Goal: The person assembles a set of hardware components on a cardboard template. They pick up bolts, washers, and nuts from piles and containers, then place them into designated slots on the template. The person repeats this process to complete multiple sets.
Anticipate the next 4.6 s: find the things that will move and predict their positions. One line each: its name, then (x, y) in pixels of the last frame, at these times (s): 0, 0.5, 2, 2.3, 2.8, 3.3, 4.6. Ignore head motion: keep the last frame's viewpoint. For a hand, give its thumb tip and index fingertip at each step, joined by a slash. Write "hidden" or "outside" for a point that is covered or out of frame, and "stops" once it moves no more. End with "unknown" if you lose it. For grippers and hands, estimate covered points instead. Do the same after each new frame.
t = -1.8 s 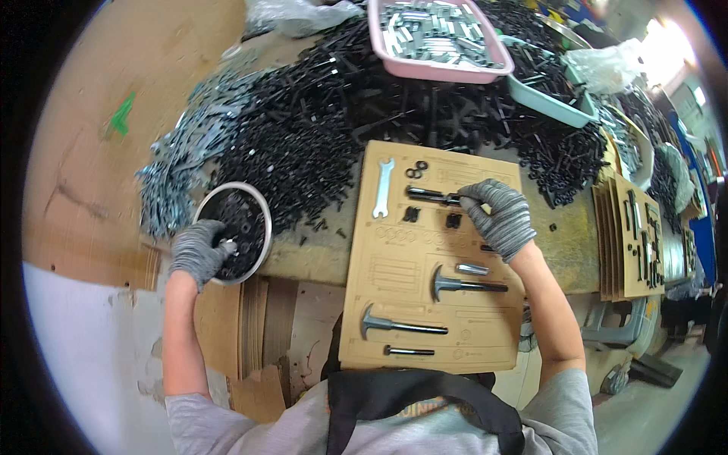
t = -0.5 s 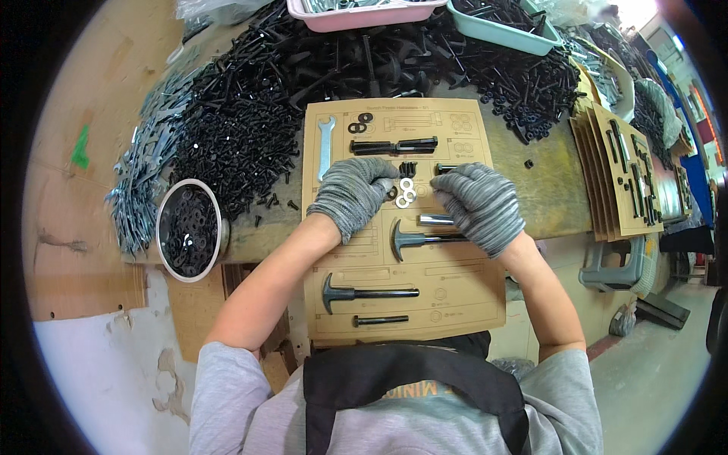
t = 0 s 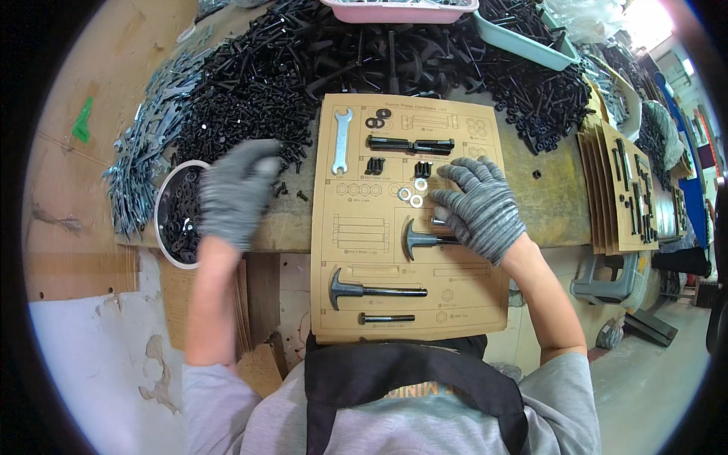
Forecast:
left hand: (273, 166)/(276, 149) (373, 213)/(380, 191) (377, 168)/(374, 148) (355, 129)/(361, 121) (365, 121)/(363, 111) (371, 125)/(368, 116) (279, 186)/(276, 202)
right hand: (437, 212)/(437, 195) (419, 223)/(418, 197) (443, 173)/(440, 157) (403, 120)/(395, 115) (396, 121)/(388, 116) (389, 124)/(391, 118) (603, 94)/(601, 92)

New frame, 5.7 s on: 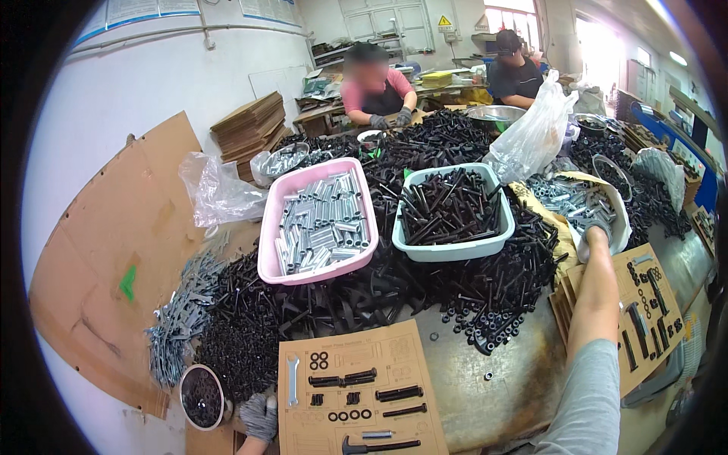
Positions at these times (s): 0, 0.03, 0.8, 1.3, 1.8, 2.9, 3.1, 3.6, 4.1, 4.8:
long silver sleeve: hidden hidden (431, 342) outside outside stops
left hand: (274, 398)/(266, 408) (274, 399)/(266, 408) (277, 393)/(276, 392) (293, 412)/(290, 396) (294, 419)/(291, 405) outside outside outside/(307, 450) outside/(289, 443) (273, 450)/(271, 431)
right hand: (584, 219)/(591, 220) (585, 219)/(591, 219) (458, 346)/(458, 323) outside (399, 280)/(401, 273) outside outside outside outside/(470, 438) outside/(479, 446)

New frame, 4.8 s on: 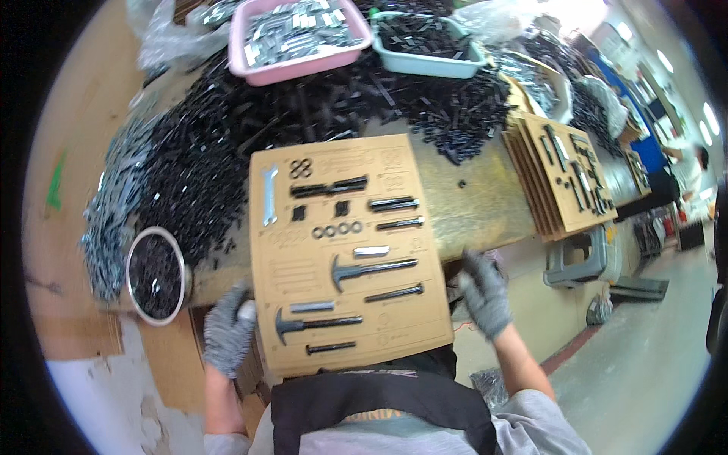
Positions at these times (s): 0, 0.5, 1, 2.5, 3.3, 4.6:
left hand: (252, 305)/(242, 281) (421, 173)/(414, 160) (386, 124)/(384, 114) (449, 189)/(440, 178) (441, 136)/(441, 140) (453, 190)/(445, 181)
right hand: (462, 279)/(468, 252) (446, 148)/(455, 134) (490, 165)/(477, 150) (468, 152)/(464, 147) (467, 137)/(463, 127) (478, 206)/(482, 191)

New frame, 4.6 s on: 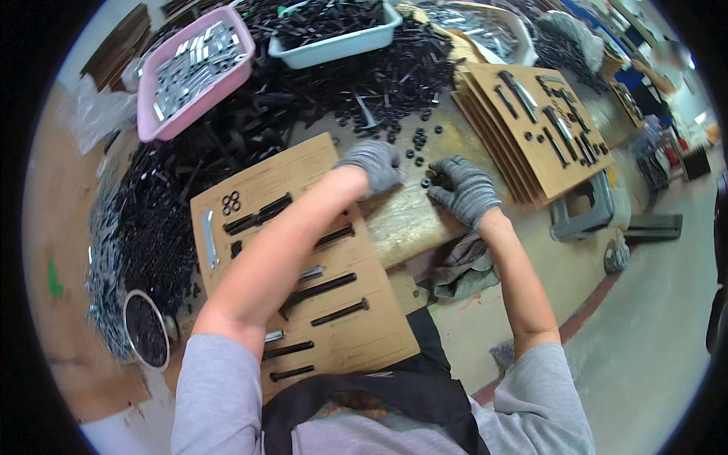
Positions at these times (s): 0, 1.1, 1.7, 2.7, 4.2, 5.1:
pair of black nuts: hidden hidden hidden (428, 137) (325, 189) (325, 189)
left hand: (402, 178)/(393, 169) (310, 179)/(314, 156) (322, 178)/(314, 155) (278, 173)/(276, 155) (193, 283)/(192, 276) (195, 286)/(192, 278)
right hand: (435, 189)/(438, 170) (339, 167)/(340, 145) (331, 161)/(349, 157) (436, 139)/(437, 128) (442, 140)/(439, 132) (440, 143)/(430, 137)

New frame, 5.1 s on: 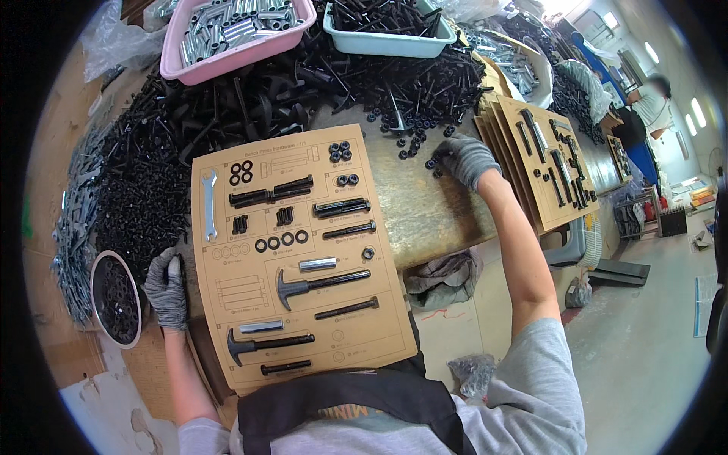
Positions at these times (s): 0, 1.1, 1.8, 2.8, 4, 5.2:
pair of large black nuts: (441, 160) (359, 326) (342, 345) (343, 351) stops
four black lock nuts: hidden hidden hidden (412, 160) (242, 243) (249, 249)
left hand: (173, 261)/(171, 251) (179, 253)/(176, 242) (181, 253)/(175, 242) (405, 163)/(406, 154) (237, 250)/(231, 240) (226, 375)/(223, 366)
right hand: (451, 158)/(442, 150) (366, 330)/(364, 316) (354, 357)/(362, 337) (427, 167)/(429, 160) (255, 244)/(254, 234) (396, 132)/(402, 136)

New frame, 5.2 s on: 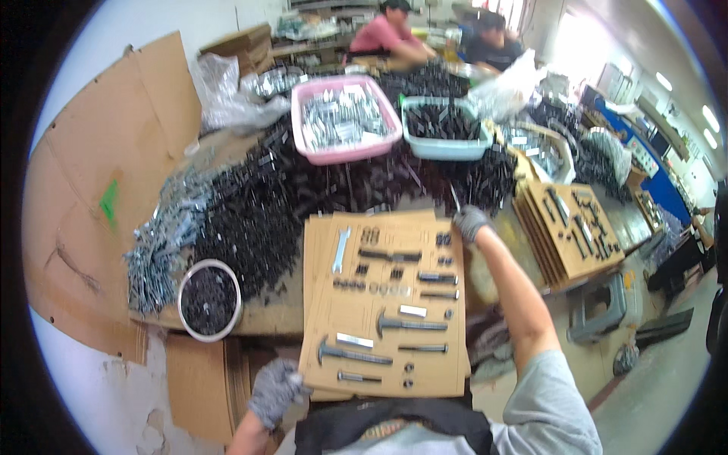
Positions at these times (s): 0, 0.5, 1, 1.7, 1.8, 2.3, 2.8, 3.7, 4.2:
cardboard template with hardware: (387, 307) (405, 303) (407, 304) (425, 282) (429, 280) (459, 259) (483, 255) (476, 258) (465, 256)
bunch of large flat washers: (390, 290) (418, 286) (426, 285) (437, 279) (436, 278) (466, 255) (496, 249) (493, 252) (489, 251)
four small black washers: (370, 235) (410, 231) (417, 229) (463, 217) (466, 219) (502, 223) (525, 228) (517, 232) (512, 234)
long silver sleeve: (354, 340) (368, 319) (395, 273) (397, 273) (398, 268) (434, 237) (470, 226) (468, 228) (462, 230)
long black hex bolt: (423, 348) (427, 350) (430, 353) (428, 336) (424, 332) (443, 293) (472, 282) (465, 286) (457, 285)
four black nuts: (444, 239) (477, 250) (485, 252) (526, 267) (528, 272) (540, 286) (552, 293) (540, 297) hidden
pair of black nuts: (445, 260) (474, 270) (480, 271) (512, 287) (510, 291) (520, 294) (536, 297) (525, 301) (514, 299)
black hex nut: (448, 313) (463, 322) (467, 325) (475, 330) (471, 330) (479, 310) (500, 304) (491, 307) (483, 306)
pair of large black nuts: (408, 375) (405, 371) (406, 374) (393, 348) (388, 341) (411, 287) (444, 271) (438, 273) (425, 273)
four black lock nuts: (349, 284) (377, 270) (383, 264) (416, 235) (419, 234) (462, 220) (494, 217) (490, 220) (486, 220)
left hand: (304, 377)/(300, 373) (310, 354)/(310, 336) (310, 353)/(305, 334) (313, 284)/(318, 261) (317, 273)/(324, 252) (374, 219)/(387, 203) (410, 201)/(422, 185) (402, 202)/(414, 187) (394, 193)/(395, 191)
right hand: (454, 216)/(459, 220) (495, 243)/(487, 241) (495, 261)/(492, 243) (540, 275)/(545, 253) (540, 281)/(547, 259) (548, 297)/(562, 282) (565, 304)/(577, 293) (552, 307)/(560, 301) (527, 280)/(534, 282)

